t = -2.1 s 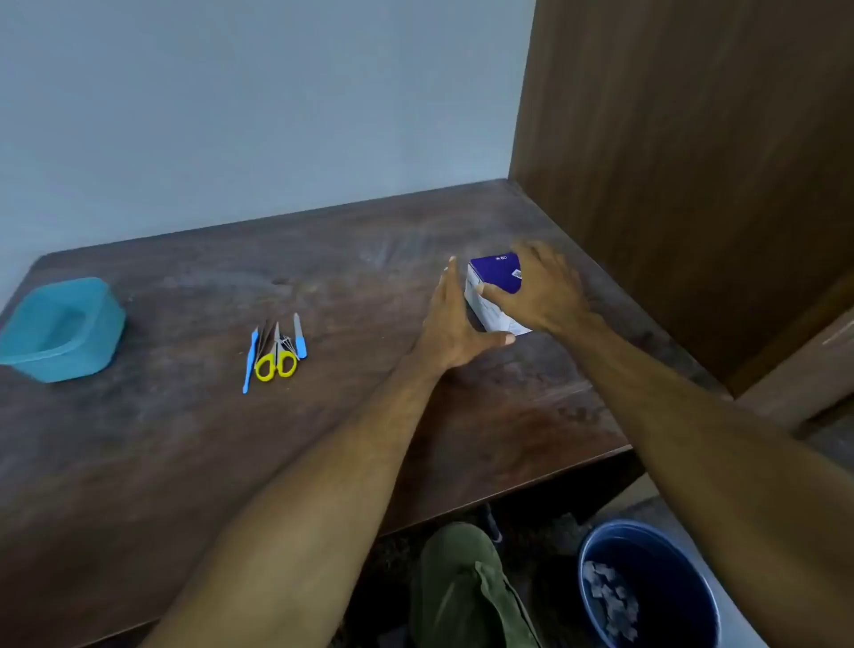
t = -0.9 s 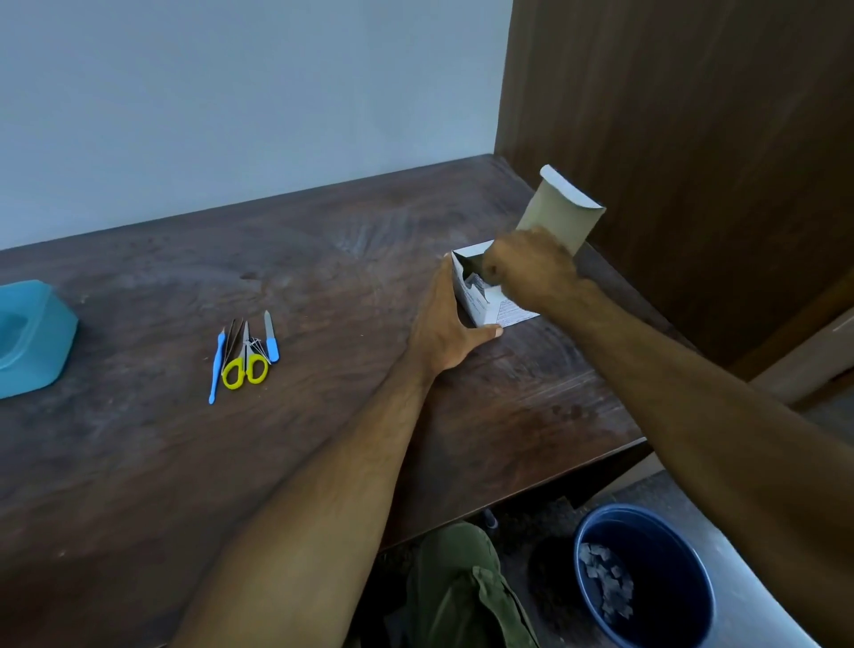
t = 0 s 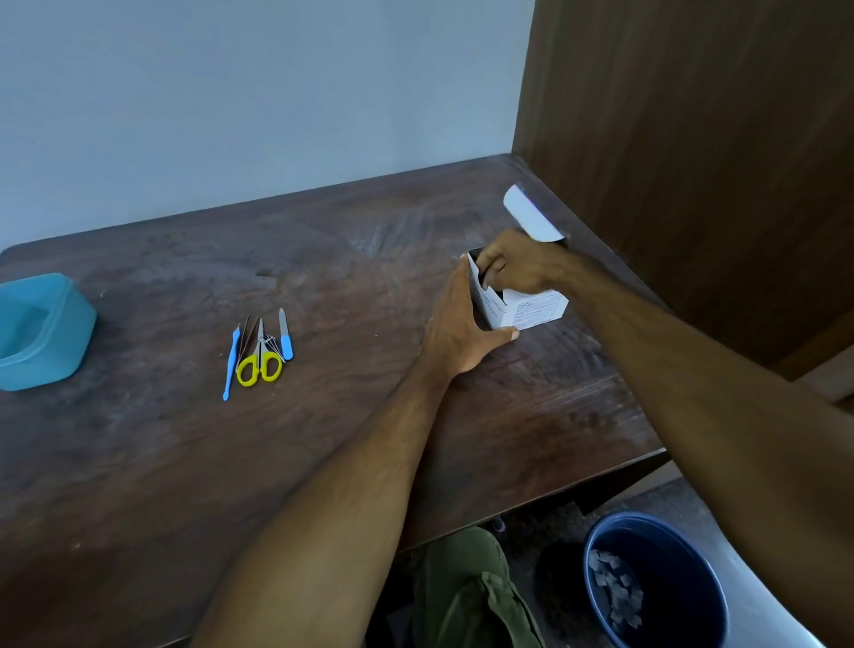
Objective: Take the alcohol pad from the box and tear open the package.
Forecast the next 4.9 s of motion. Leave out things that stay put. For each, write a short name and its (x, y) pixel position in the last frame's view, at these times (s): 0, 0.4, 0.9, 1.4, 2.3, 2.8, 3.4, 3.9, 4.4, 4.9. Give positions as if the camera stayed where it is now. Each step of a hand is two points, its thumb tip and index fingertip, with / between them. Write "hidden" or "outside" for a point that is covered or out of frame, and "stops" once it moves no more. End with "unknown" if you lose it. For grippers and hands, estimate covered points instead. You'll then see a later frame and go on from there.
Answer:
small white printed alcohol pad wrapper: hidden (474, 240) (413, 328) (281, 413) (44, 455) (62, 455) (50, 458) (56, 462) (46, 468) (62, 464)
left hand: (517, 335)/(474, 260) (521, 335)/(474, 264) (363, 341)/(373, 327) (268, 398)/(273, 401) (43, 454)/(52, 451) (52, 455)/(67, 450) (46, 460)/(62, 446) (56, 460)/(70, 442) stops
right hand: (498, 282)/(477, 279) (485, 218)/(477, 225) (422, 299)/(413, 296) (273, 376)/(272, 366) (100, 439)/(94, 442) (116, 449)/(114, 439) (98, 453)/(95, 448) (119, 448)/(90, 448) (87, 452)/(77, 446) (98, 452)/(84, 443)

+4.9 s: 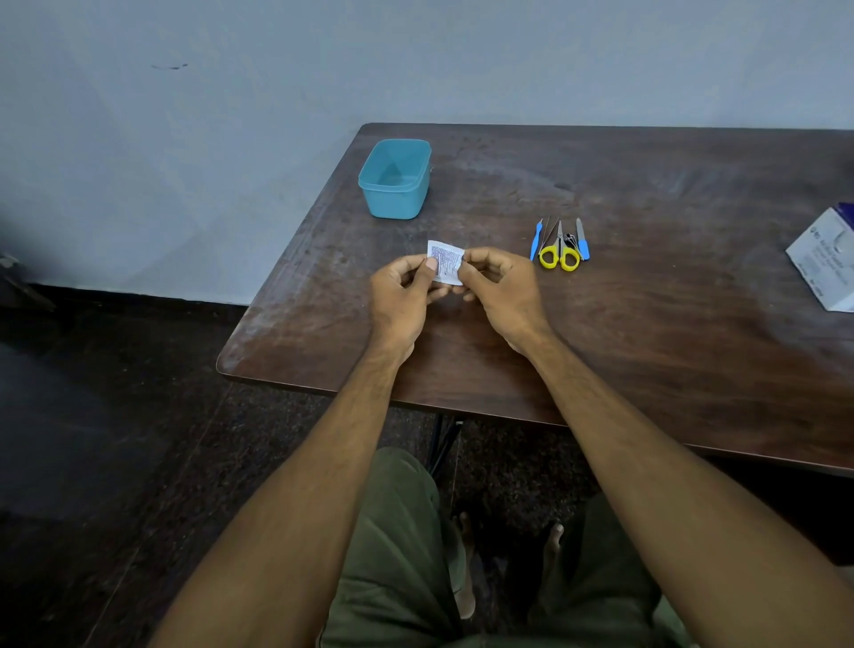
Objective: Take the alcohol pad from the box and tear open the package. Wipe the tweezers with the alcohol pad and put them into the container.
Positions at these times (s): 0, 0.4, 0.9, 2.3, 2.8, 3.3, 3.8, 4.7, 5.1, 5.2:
small white printed alcohol pad wrapper: (446, 262) (451, 265) (453, 266) (363, 276) stops
white alcohol pad: hidden hidden hidden (467, 265) (468, 267) (534, 266) (595, 257) (581, 256) (573, 257) (570, 256)
slim blue tool with a small metal tip: (535, 242) (535, 242) (535, 242) (535, 242) (535, 242) (535, 242) (535, 242) (513, 215) (527, 210) (536, 214)
left hand: (429, 262)/(437, 258) (433, 260)/(441, 259) (435, 261)/(444, 263) (339, 261)/(336, 261) (348, 259)/(336, 259) (470, 268)/(462, 259) (537, 258)/(517, 254) (497, 247)/(491, 232) (519, 249)/(522, 251) (521, 252)/(524, 253)
right hand: (458, 267)/(452, 256) (459, 270)/(450, 259) (464, 276)/(455, 264) (469, 264)/(467, 264) (472, 265)/(467, 265) (536, 267)/(530, 268) (596, 257)/(591, 258) (582, 254)/(579, 254) (574, 258)/(572, 248) (570, 258)/(567, 247)

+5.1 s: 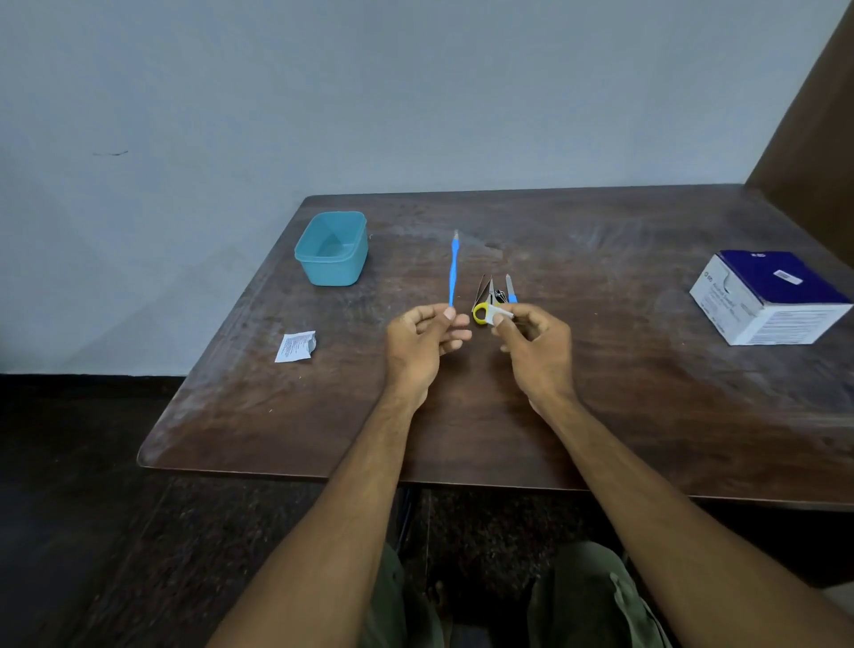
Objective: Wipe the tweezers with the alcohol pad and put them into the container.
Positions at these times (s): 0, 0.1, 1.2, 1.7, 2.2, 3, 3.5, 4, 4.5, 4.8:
white alcohol pad: (498, 314) (494, 314) (464, 282) (467, 271) (454, 284) (469, 265) (457, 277) (466, 288) (459, 275) (455, 280)
slim blue tool with a small metal tip: (454, 273) (461, 276) (467, 287) (469, 284) (461, 279) (467, 282) (460, 278) stops
right hand: (499, 315)/(495, 306) (495, 315)/(490, 305) (478, 296)/(466, 284) (489, 300)/(471, 275) (470, 303)/(462, 289) (489, 285)/(472, 266) (462, 284)/(466, 280) (472, 296)/(461, 289) (473, 298)/(471, 287) (480, 300)/(467, 287)

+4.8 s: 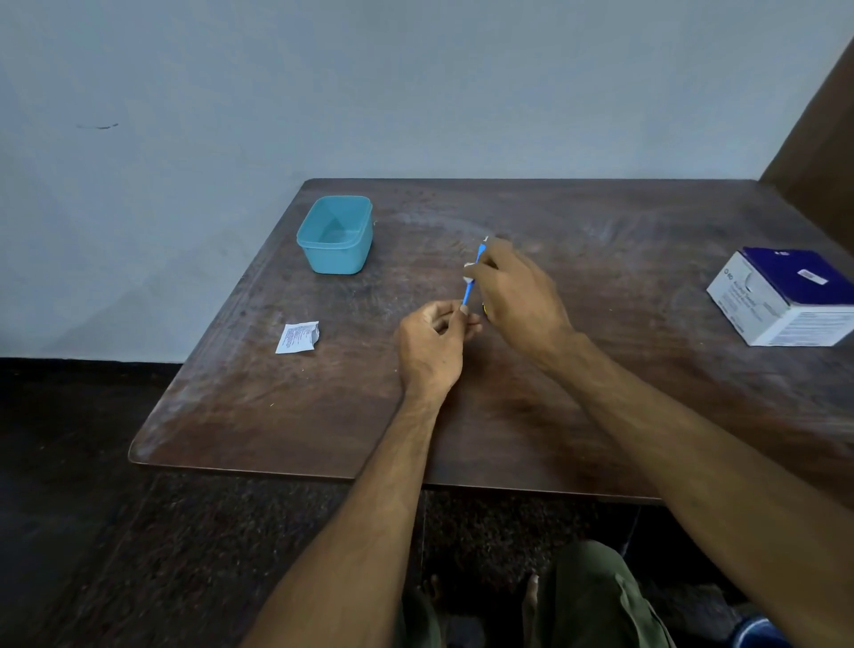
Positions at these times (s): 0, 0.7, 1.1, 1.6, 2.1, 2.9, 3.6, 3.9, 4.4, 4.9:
white alcohol pad: (468, 271) (482, 251) (491, 247) (470, 278) (481, 253) (474, 295) (478, 288) (475, 303) (466, 316) (457, 330)
slim blue tool with a small metal tip: (474, 274) (478, 273) (481, 272) (474, 277) (481, 278) (476, 275) (480, 273) (471, 293) (459, 296) (450, 295)
left hand: (460, 309)/(467, 307) (456, 309)/(469, 306) (453, 309)/(467, 305) (466, 312)/(483, 317) (466, 313)/(487, 315) (465, 311)/(484, 312) (450, 293)/(464, 301) (470, 281)/(472, 282) (454, 285)/(470, 283) (445, 287)/(463, 283)
right hand: (494, 293)/(480, 279) (509, 283)/(488, 258) (512, 275)/(495, 251) (492, 284)/(474, 276) (499, 265)/(482, 257) (489, 295)/(475, 294) (476, 289)/(482, 280) (473, 309)/(476, 299) (464, 313)/(465, 308) (457, 331)/(458, 328)

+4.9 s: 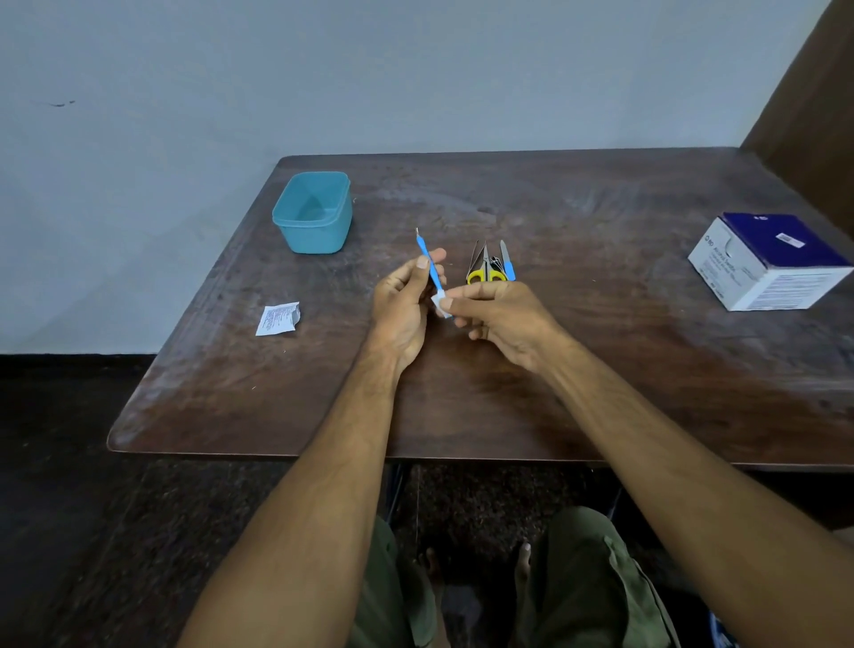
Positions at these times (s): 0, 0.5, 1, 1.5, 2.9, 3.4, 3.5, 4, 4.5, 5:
white alcohol pad: (440, 305) (449, 306) (455, 292) (477, 245) (461, 249) (466, 251) (469, 238) (500, 200) (471, 243) (468, 245)
slim blue tool with a small metal tip: (432, 270) (436, 270) (448, 260) (450, 258) (461, 264) (464, 265) (464, 266) (487, 233) (478, 227) (470, 230)
left hand: (426, 262)/(445, 257) (431, 259)/(444, 259) (441, 258)/(462, 265) (450, 264)/(464, 269) (465, 277)/(464, 282) (466, 277)/(463, 283) (467, 276)/(465, 282) (466, 279)/(472, 282) (465, 279)/(472, 287) (467, 280)/(478, 290)
right hand: (441, 306)/(441, 303) (450, 307)/(450, 304) (456, 288)/(457, 285) (477, 235)/(478, 246) (458, 250)/(457, 257) (462, 247)/(462, 257) (467, 234)/(466, 243) (499, 202)/(498, 204) (470, 238)/(470, 248) (467, 246)/(470, 245)

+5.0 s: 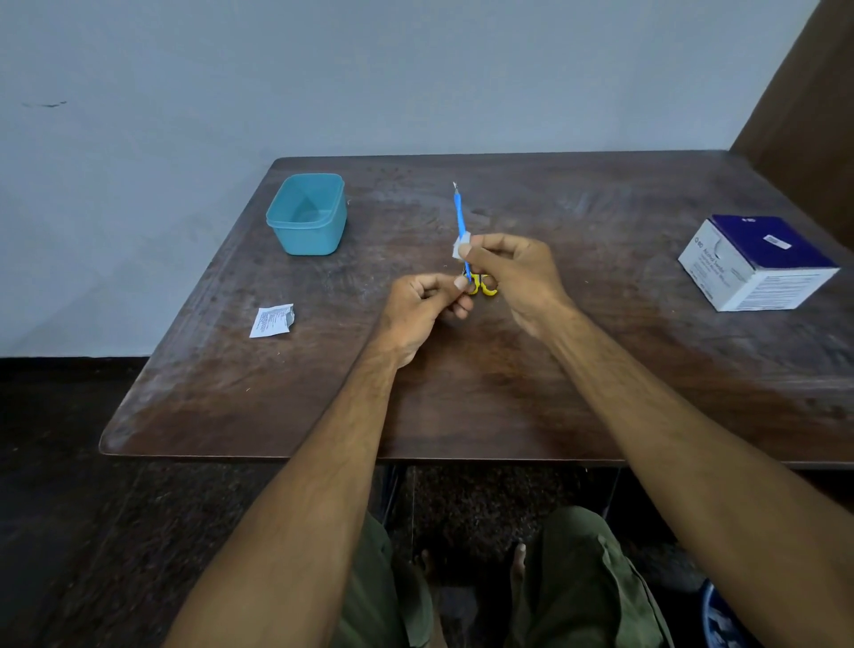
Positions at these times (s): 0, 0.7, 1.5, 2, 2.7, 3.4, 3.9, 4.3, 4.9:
white alcohol pad: (462, 247) (466, 287) (459, 284) (450, 274) (413, 278) (411, 277) (410, 279) (409, 280) (424, 271)
slim blue tool with a small metal tip: (463, 233) (458, 244) (441, 237) (437, 246) (341, 243) (311, 199) (321, 205) hidden hidden
left hand: (461, 282)/(471, 291) (460, 234)/(460, 233) (432, 229)/(443, 223) (446, 259)/(453, 254) (346, 248)/(349, 253) (319, 202)/(278, 188) (329, 210)/(285, 186) (331, 210)/(287, 192) (385, 189)/(381, 207)
right hand: (460, 248)/(463, 247) (464, 294)/(468, 288) (458, 289)/(462, 282) (449, 279)/(453, 274) (411, 279)/(414, 279) (412, 279)/(412, 276) (412, 281)/(411, 277) (411, 281)/(410, 278) (426, 273)/(427, 271)

